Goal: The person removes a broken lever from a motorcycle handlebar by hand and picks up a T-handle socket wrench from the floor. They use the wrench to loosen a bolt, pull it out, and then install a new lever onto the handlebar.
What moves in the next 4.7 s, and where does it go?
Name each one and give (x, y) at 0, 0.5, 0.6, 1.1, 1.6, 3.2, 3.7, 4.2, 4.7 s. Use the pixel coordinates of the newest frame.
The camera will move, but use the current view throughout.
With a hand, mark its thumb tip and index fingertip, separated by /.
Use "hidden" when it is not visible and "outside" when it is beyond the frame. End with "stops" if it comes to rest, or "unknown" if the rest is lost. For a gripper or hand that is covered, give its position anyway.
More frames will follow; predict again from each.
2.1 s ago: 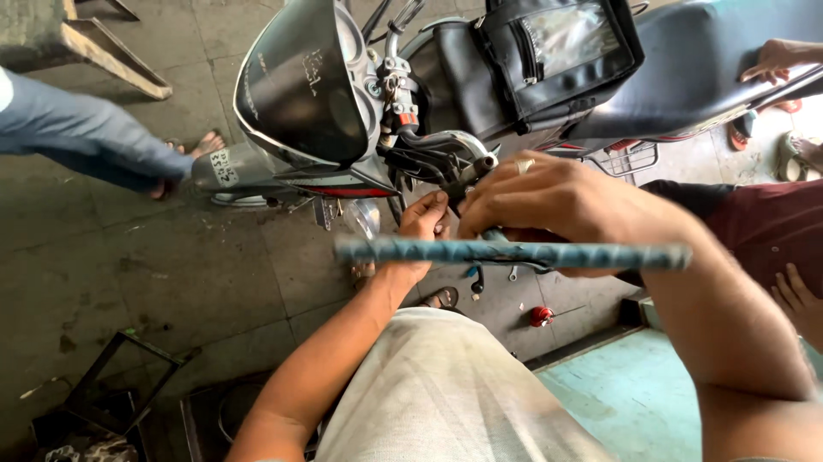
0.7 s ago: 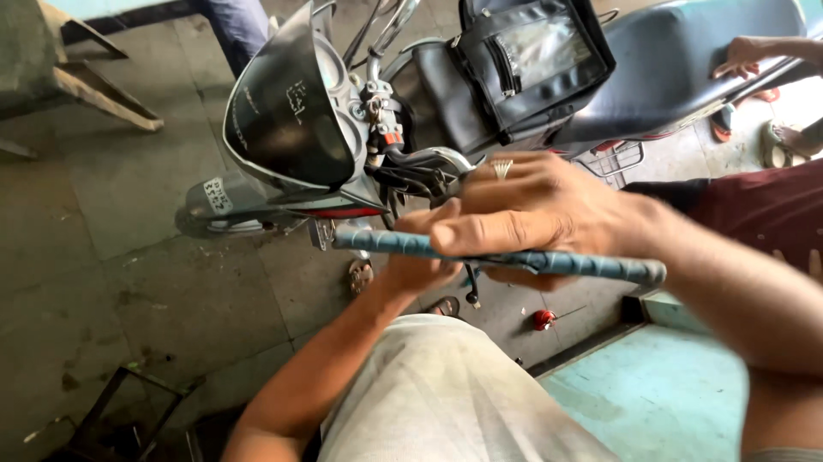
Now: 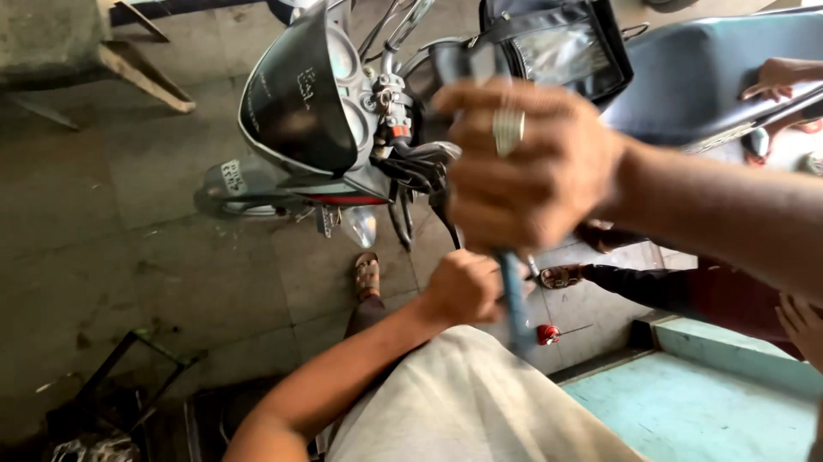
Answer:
blue T-handle socket wrench: (499, 218) (368, 168) (432, 195) (444, 146) (411, 95) hidden (365, 50) (336, 107) (338, 112)
motorcycle handlebar with black grip: (435, 151) (374, 137) (367, 150) (428, 166) (450, 172) (427, 166) stops
left hand: (526, 286)/(511, 281) (529, 278)/(536, 242) (519, 278)/(519, 252) (512, 292)/(506, 287) (505, 330)/(493, 311) (399, 194)/(409, 187) (398, 181)/(387, 179) (379, 200)/(373, 193) (361, 205)/(364, 195)
right hand: (458, 189)/(499, 194) (402, 191)/(444, 163) (404, 157)/(397, 134) (423, 143)/(505, 106) (392, 81)/(382, 60) (357, 96)/(346, 17) (375, 50)/(344, 47) (276, 109)/(279, 53) (278, 139)/(325, 112)

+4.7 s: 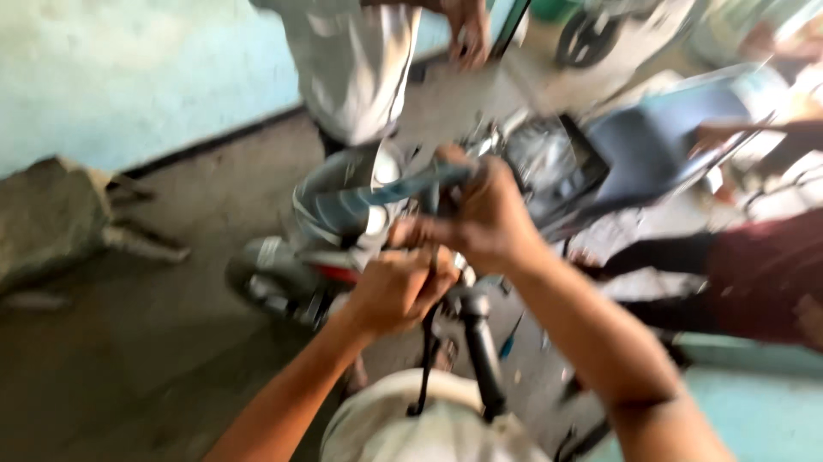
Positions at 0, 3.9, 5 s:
blue T-handle socket wrench: (430, 203) (519, 420) (255, 338)
black handlebar lever: (426, 353) hidden (419, 309)
left hand: (453, 277)/(449, 268) (489, 439)/(477, 440) (240, 331)/(226, 339)
right hand: (398, 233)/(426, 205) (493, 402)/(478, 411) (446, 281)/(437, 272)

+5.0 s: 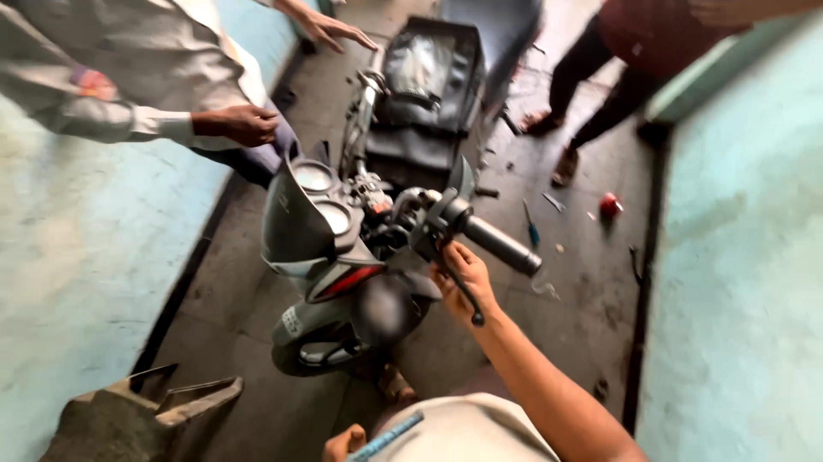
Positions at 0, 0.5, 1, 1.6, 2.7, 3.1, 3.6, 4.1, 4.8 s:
blue T-handle socket wrench: (383, 440) (344, 448) (327, 443) (318, 402) (378, 200) (353, 214) (360, 238) (355, 244) (357, 257)
black handlebar lever: (458, 282) (479, 284) (469, 299) (476, 301) (452, 271) (462, 288) (464, 292) (469, 306) (467, 302)
left hand: (368, 447)/outside (354, 408)/(334, 427) (338, 421)/(335, 440) (327, 405)/(328, 397) (404, 274)/(433, 262) (386, 264)/(411, 256) (385, 284)/(408, 287) (379, 295)/(408, 292) (378, 301)/(405, 306)
right hand: (454, 248)/(442, 250) (465, 251)/(460, 247) (463, 250)/(456, 247) (455, 262)/(453, 252) (448, 263)/(448, 258) (451, 253)/(444, 246) (450, 254)/(442, 248) (449, 264)/(442, 258) (448, 275)/(444, 266)

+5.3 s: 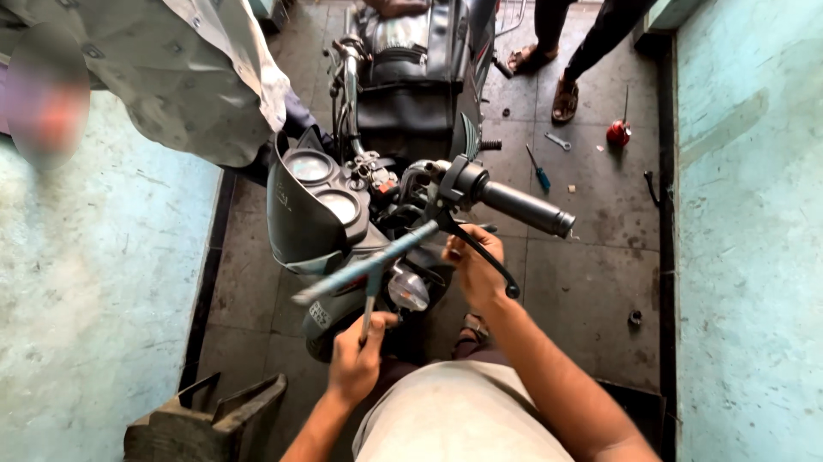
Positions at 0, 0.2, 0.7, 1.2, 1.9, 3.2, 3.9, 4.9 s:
blue T-handle socket wrench: (373, 280) (405, 331) (513, 270) (477, 221) (476, 228) (483, 218) (493, 205) (490, 212)
black handlebar lever: (482, 252) (478, 251) (478, 251) (463, 232) (462, 231) (450, 239) (459, 211) (458, 179)
left hand: (377, 320)/(391, 326) (378, 366)/(371, 371) (465, 258)/(470, 257) (452, 201)/(454, 201) (441, 201)/(446, 197) (462, 213)/(464, 211) (453, 198)/(454, 197) (447, 195)/(448, 194)
right hand: (464, 233)/(460, 240) (488, 272)/(474, 262) (516, 249)/(513, 259) (493, 216)/(483, 219) (490, 226)/(481, 227) (481, 212)/(485, 210) (478, 200)/(485, 202) (477, 216)/(498, 201)

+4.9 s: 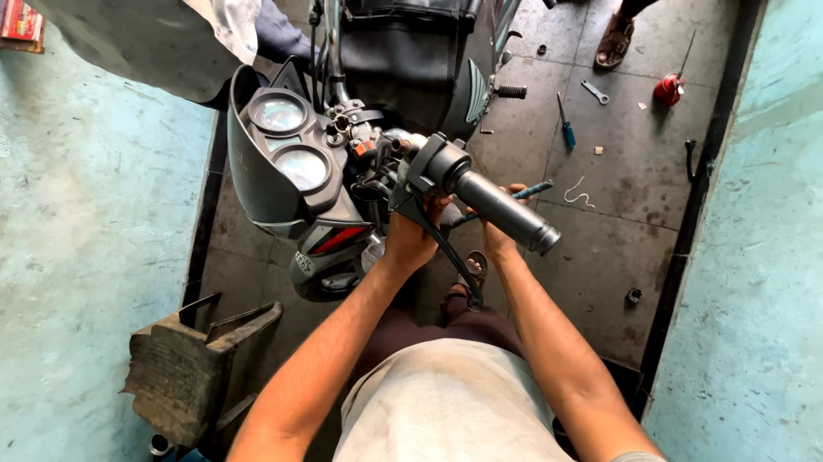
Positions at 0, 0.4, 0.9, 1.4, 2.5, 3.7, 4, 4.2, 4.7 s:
blue T-handle socket wrench: (495, 208) (500, 206) (525, 213) (596, 319) (585, 310) (536, 164) (481, 176) (468, 180) (481, 183)
black handlebar lever: (446, 249) (448, 255) (425, 399) (425, 399) (425, 399) (461, 253) (424, 259) (418, 265) (414, 266)
motorcycle handlebar with black grip: (401, 137) (401, 137) (401, 137) (422, 160) (403, 166) (361, 179) (318, 195) (285, 223) (302, 226)
left hand: (445, 197)/(447, 194) (446, 199)/(448, 196) (447, 276)/(443, 266) (530, 251)/(566, 227) (575, 267)/(600, 192) (451, 224)/(494, 189) (414, 253)/(434, 219) (403, 253)/(419, 224) (395, 244)/(420, 233)
right hand: (482, 198)/(509, 183) (489, 193)/(507, 185) (521, 200)/(522, 191) (630, 321)/(627, 326) (617, 305)/(613, 310) (537, 174)/(529, 168) (485, 208)/(481, 185) (467, 216)/(466, 190) (468, 211)/(470, 190)

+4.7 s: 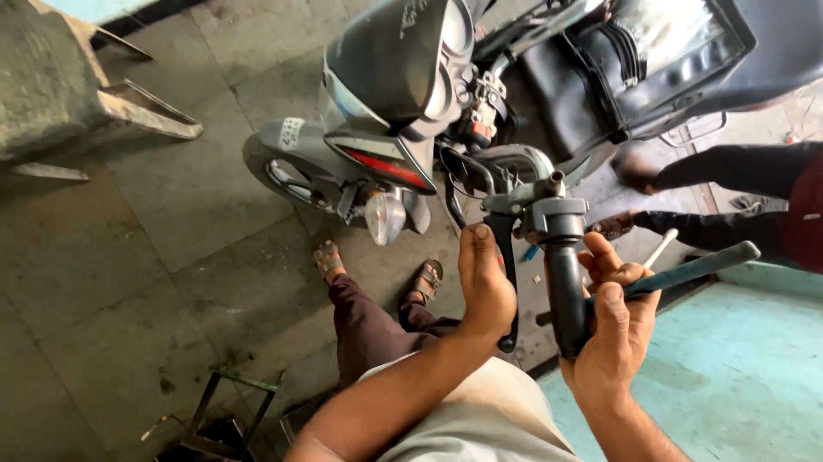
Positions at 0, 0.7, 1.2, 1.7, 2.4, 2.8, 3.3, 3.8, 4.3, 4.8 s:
blue T-handle socket wrench: (643, 282) (639, 283) (629, 282) (629, 284) (631, 283) (632, 282) (639, 282) (669, 299) (663, 295) (659, 296)
black handlebar lever: (508, 267) (488, 277) stops
motorcycle handlebar with black grip: (521, 157) (525, 166) (531, 175) (542, 184) (551, 173) (551, 178) (554, 174) (562, 177) (569, 177) (563, 178)
left hand: (477, 228)/(494, 241) (455, 181)/(469, 196) (465, 198)/(447, 213) (469, 197)/(462, 204) (466, 218)/(460, 224) (463, 217)/(456, 226) (474, 162)/(482, 166) (478, 172)/(492, 176) (490, 186)/(506, 165) (489, 197)/(491, 175)
right hand: (611, 286)/(617, 274) (605, 287)/(616, 276) (578, 292)/(604, 276) (572, 294)/(601, 276) (573, 293)/(601, 277) (571, 291)/(601, 271) (579, 295)/(605, 278) (594, 295)/(629, 283) stops

